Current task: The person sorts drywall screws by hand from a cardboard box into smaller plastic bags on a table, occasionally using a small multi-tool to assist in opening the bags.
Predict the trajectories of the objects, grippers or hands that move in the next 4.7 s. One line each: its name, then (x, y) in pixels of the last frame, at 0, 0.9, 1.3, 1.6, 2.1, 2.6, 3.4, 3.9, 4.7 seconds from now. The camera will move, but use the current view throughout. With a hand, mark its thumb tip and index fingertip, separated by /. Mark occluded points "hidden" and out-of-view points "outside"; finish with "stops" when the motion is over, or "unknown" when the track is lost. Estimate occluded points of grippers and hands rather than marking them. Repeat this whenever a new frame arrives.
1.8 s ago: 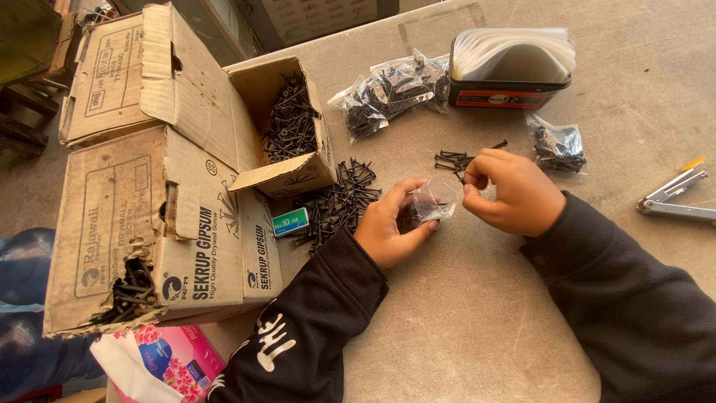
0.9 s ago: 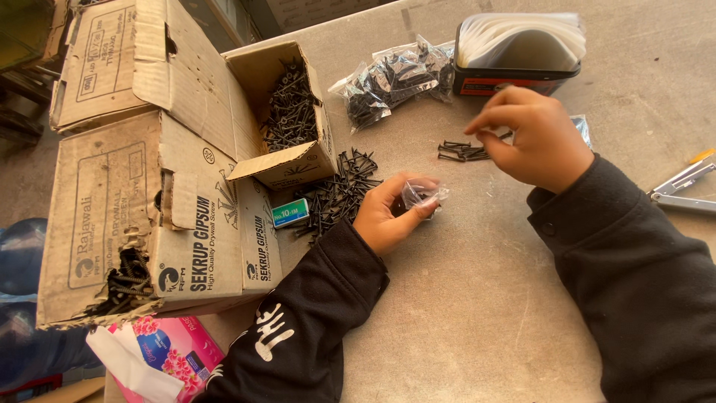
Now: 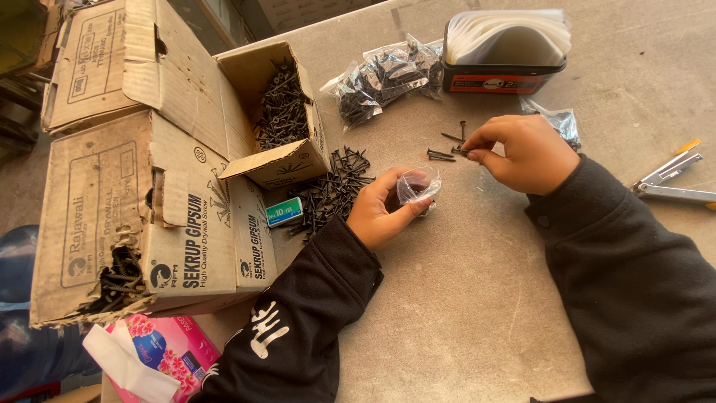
small clear plastic bag of screws: (416, 190) (410, 194) (412, 193) (412, 194) (411, 194) (406, 201) (415, 199) (420, 249) (404, 193)
few black drywall screws: (441, 157) (441, 157) (462, 163) (465, 170) (425, 179) (413, 198) hidden hidden hidden
black drywall screw: hidden hidden (442, 156) (442, 156) hidden hidden (444, 154) (451, 200) (429, 155)
left hand: (433, 202)/(426, 177) (430, 200)/(421, 176) (432, 203)/(422, 174) (432, 204)/(423, 176) (432, 202)/(423, 174) (435, 206)/(426, 171) (432, 213)/(419, 176) (439, 262)/(425, 224) (422, 200)/(407, 162)
right hand: (472, 155)/(468, 150) (452, 147)/(450, 135) (476, 169)/(482, 162) (475, 176)/(486, 169) (429, 187)/(428, 177) (420, 202)/(415, 194) (453, 163)/(452, 163) (472, 206)/(474, 204) (432, 159)/(438, 160)

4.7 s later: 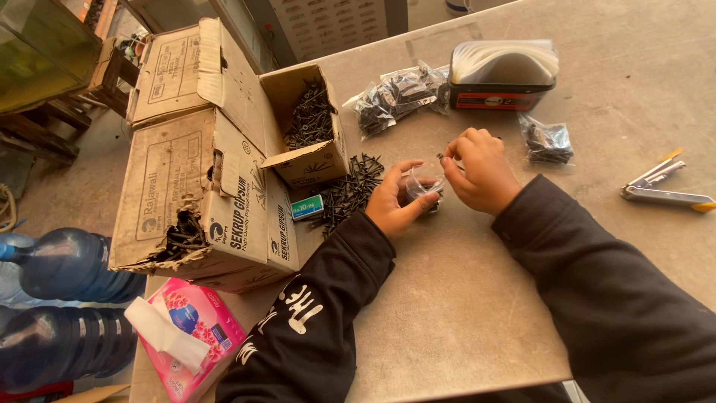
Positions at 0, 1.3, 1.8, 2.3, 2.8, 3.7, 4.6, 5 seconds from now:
small clear plastic bag of screws: (421, 190) (427, 200) (443, 201) (437, 197) (443, 199) (439, 204) (441, 186) (441, 191)
black drywall screw: (443, 158) (439, 198) (447, 195) hidden hidden hidden hidden hidden
black drywall screw: (461, 145) (461, 145) (461, 145) (461, 145) (461, 145) (461, 145) (472, 146) (451, 157)
left hand: (437, 196)/(424, 164) (446, 217)/(438, 175) (435, 196)/(436, 196) (425, 192)/(418, 195) (437, 204)/(439, 192) (435, 200)/(442, 196) (433, 194)/(434, 187) (434, 191)/(433, 190)
right hand: (446, 162)/(452, 162) (444, 205)/(435, 194) (460, 197)/(457, 194) (456, 191)/(454, 191) (459, 201)/(455, 194) (456, 205)/(441, 193) (477, 153)/(485, 151) (462, 156)/(463, 151)

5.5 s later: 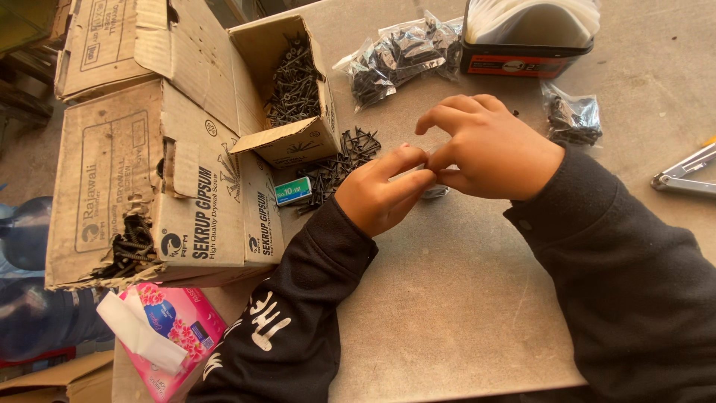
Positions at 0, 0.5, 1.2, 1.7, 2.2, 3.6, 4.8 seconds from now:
small clear plastic bag of screws: (433, 186) (431, 179) (443, 176) (439, 173) (437, 182) (444, 195) (446, 190)
black drywall screw: (444, 152) (434, 164) hidden hidden hidden hidden hidden
black drywall screw: hidden hidden (468, 132) (493, 128) (437, 165) hidden hidden
black drywall screw: hidden hidden hidden (499, 129) (438, 167) hidden hidden
left hand: (426, 178)/(433, 176) (420, 177)/(422, 172) (436, 185)/(438, 185) (424, 179)/(431, 172) (428, 178)/(437, 173) (458, 218)/(450, 185) (450, 197)/(440, 180)
right hand: (428, 178)/(440, 178) (443, 172)/(442, 165) (478, 137)/(477, 123) (506, 133)/(503, 127) (443, 166)/(445, 161) (437, 180)/(447, 170) (453, 155)/(468, 126)

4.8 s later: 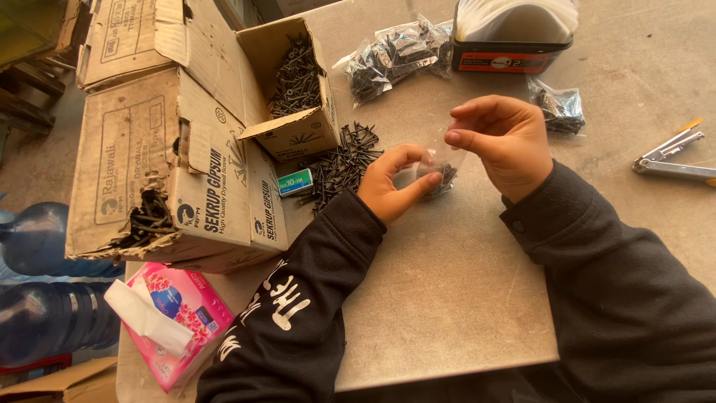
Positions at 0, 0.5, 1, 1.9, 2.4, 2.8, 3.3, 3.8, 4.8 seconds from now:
small clear plastic bag of screws: (437, 170) (432, 164) (433, 167) (424, 163) (426, 161) (425, 162) stops
left hand: (441, 177)/(432, 162) (435, 140)/(421, 111) (417, 140)/(406, 125) (405, 142)/(409, 139) (416, 143)/(415, 134) (412, 143)/(405, 110) (405, 149)/(411, 141) (409, 141)/(404, 125) (412, 152)/(414, 143)
right hand: (443, 136)/(456, 109) (449, 137)/(458, 118) (453, 137)/(464, 118) (441, 141)/(450, 139) (438, 150)/(451, 112) (435, 143)/(439, 123) (441, 142)/(441, 142) (433, 144)/(436, 129) (434, 139)/(429, 144)

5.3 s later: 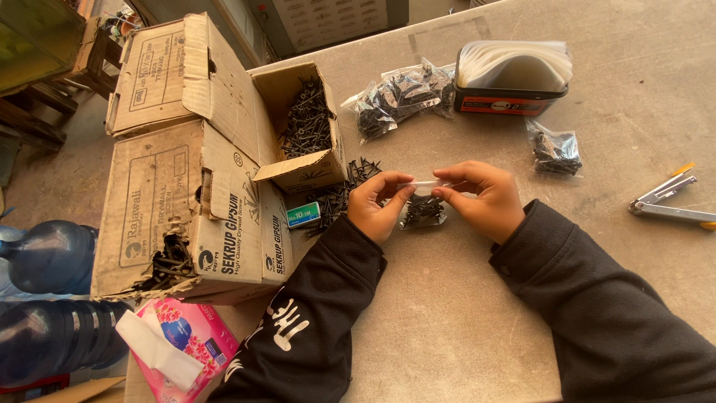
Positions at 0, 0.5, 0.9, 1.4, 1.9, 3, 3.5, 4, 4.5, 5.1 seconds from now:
small clear plastic bag of screws: (424, 206) (423, 206) (424, 205) (421, 205) (424, 212) (449, 225) (450, 217) (451, 213) (450, 216) (458, 213)
metal stapler with yellow tips: (669, 199) (669, 199) (669, 199) (669, 199) (669, 199) (669, 199) (487, 164) (497, 169) (473, 148) (471, 155)
left hand: (414, 187)/(410, 178) (414, 187)/(411, 176) (415, 191)/(415, 174) (405, 181)/(410, 172) (418, 192)/(417, 183) (443, 200)/(443, 192) (443, 193)/(443, 186) (444, 191)/(442, 182) (445, 191)/(444, 182) (454, 185)/(452, 176)
right hand: (435, 190)/(439, 174) (437, 187)/(439, 178) (439, 183)/(440, 174) (434, 191)/(435, 176) (437, 189)/(439, 184) (469, 205)/(469, 196) (517, 190)/(484, 166) (519, 184)/(508, 166) (472, 168)/(470, 151) (473, 171)/(466, 161)

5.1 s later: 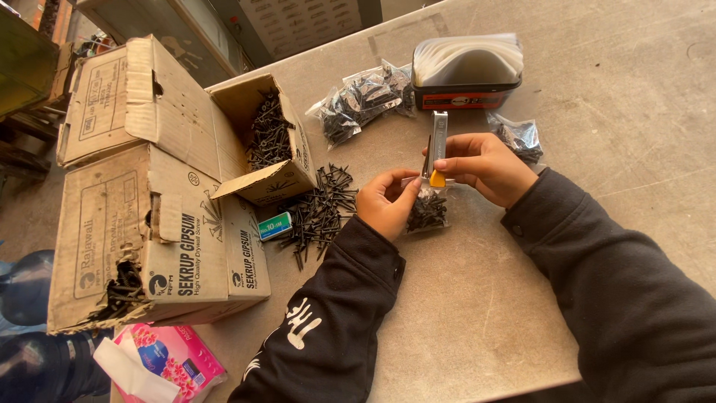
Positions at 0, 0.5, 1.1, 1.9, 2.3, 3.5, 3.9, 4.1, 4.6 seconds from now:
left hand: (420, 180)/(418, 172) (424, 180)/(420, 173) (426, 182)/(422, 175) (427, 181)/(426, 176) (442, 189)/(427, 176) (438, 190)/(422, 175) (440, 189)/(422, 171) (439, 192)/(423, 175) (435, 183)/(431, 170)
right hand: (434, 165)/(427, 156) (438, 163)/(431, 153) (434, 170)/(429, 160) (435, 172)/(430, 162) (432, 175)/(428, 162) (425, 181)/(422, 161) (421, 178)/(421, 170) (422, 181)/(424, 178) (430, 170)/(429, 162)

